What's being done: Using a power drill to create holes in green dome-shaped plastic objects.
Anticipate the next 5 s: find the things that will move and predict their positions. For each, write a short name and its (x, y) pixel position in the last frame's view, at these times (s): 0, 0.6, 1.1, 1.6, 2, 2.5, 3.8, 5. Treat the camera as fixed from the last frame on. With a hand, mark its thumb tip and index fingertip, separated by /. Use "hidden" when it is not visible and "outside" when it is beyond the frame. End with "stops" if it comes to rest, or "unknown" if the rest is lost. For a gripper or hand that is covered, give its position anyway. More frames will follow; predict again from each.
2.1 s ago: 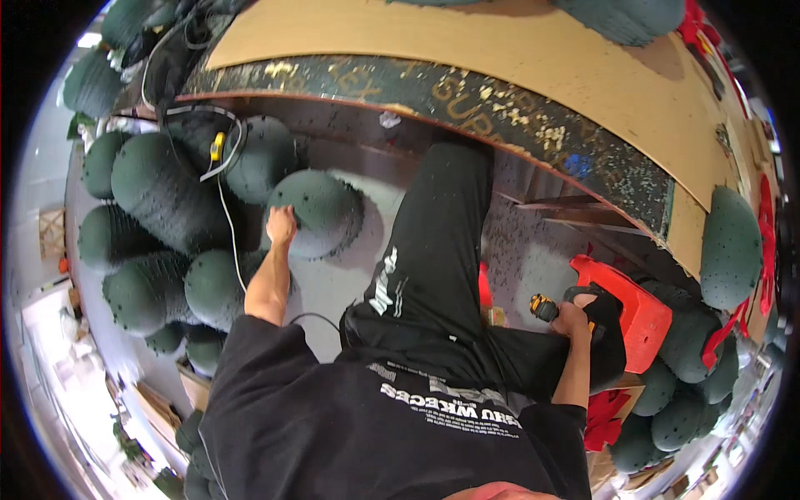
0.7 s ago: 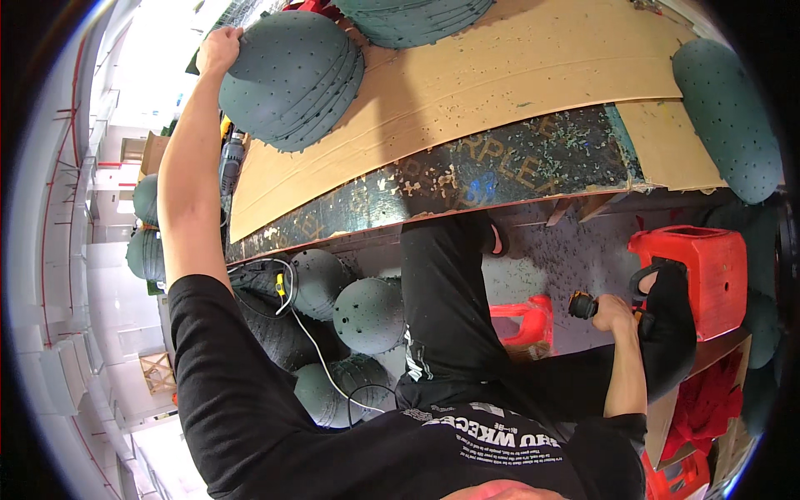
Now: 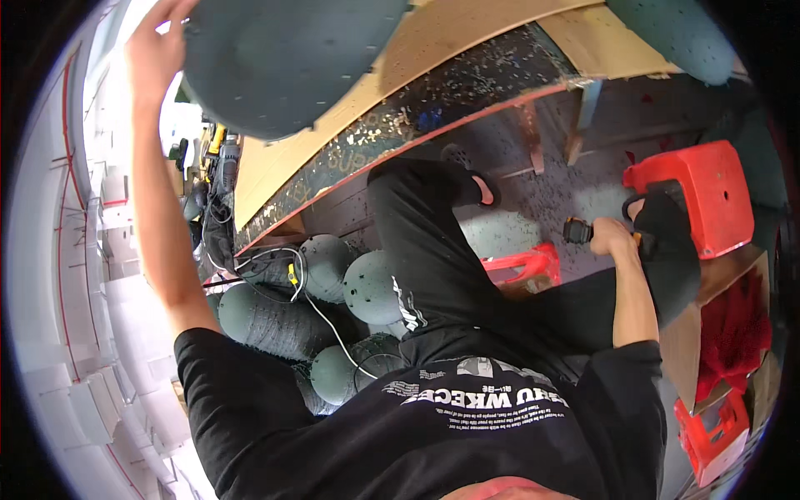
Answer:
yellow and black cordless drill: (588, 232) (589, 231) (586, 226) (587, 226) (588, 213) (581, 227) (542, 196) (625, 244)
green perforated plastic dome shells: (288, 56) (482, 53) (468, 47) (465, 48) (467, 59) (483, 64) (498, 53) (499, 61)
left hand: (180, 9)/(180, 3) outside outside outside outside outside outside outside
right hand: (600, 244)/(599, 239) (607, 248)/(603, 240) (604, 243)/(600, 235) (604, 242)/(602, 235) (597, 231)/(594, 215) (550, 234)/(554, 217) (523, 208)/(537, 188) (576, 263)/(583, 236)

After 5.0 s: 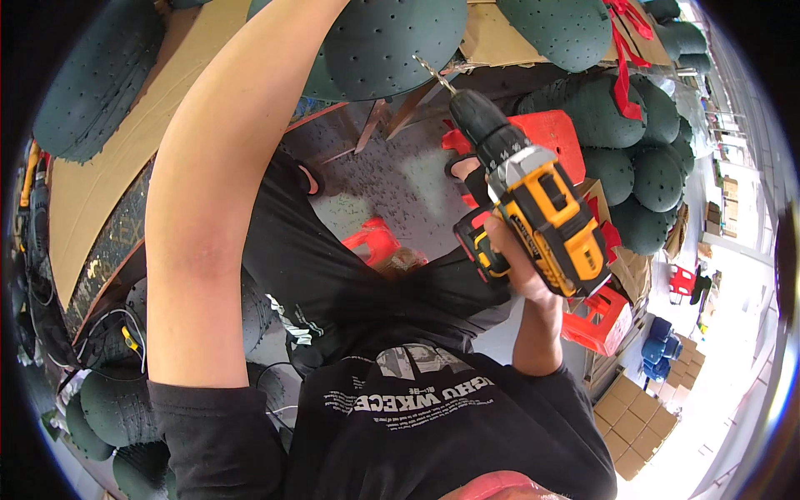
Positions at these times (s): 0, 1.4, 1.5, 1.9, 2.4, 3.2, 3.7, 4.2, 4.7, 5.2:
yellow and black cordless drill: (535, 206) (559, 160) (564, 159) (579, 163) (503, 101) (576, 186) (557, 200) (556, 202) (557, 205) (448, 231)
green perforated plastic dome shells: (385, 40) (382, 41) (385, 41) (385, 41) (384, 40) (371, 35) (358, 24) (359, 13) (359, 31) (352, 43)
right hand: (488, 230)/(495, 206) (528, 205)/(508, 190) (531, 206)/(510, 182) (537, 205)/(537, 159) (496, 153)/(502, 106) (562, 197)/(549, 174) (551, 211)/(542, 190) (548, 214)/(540, 193) (545, 217)/(538, 195) (416, 251)/(416, 236)

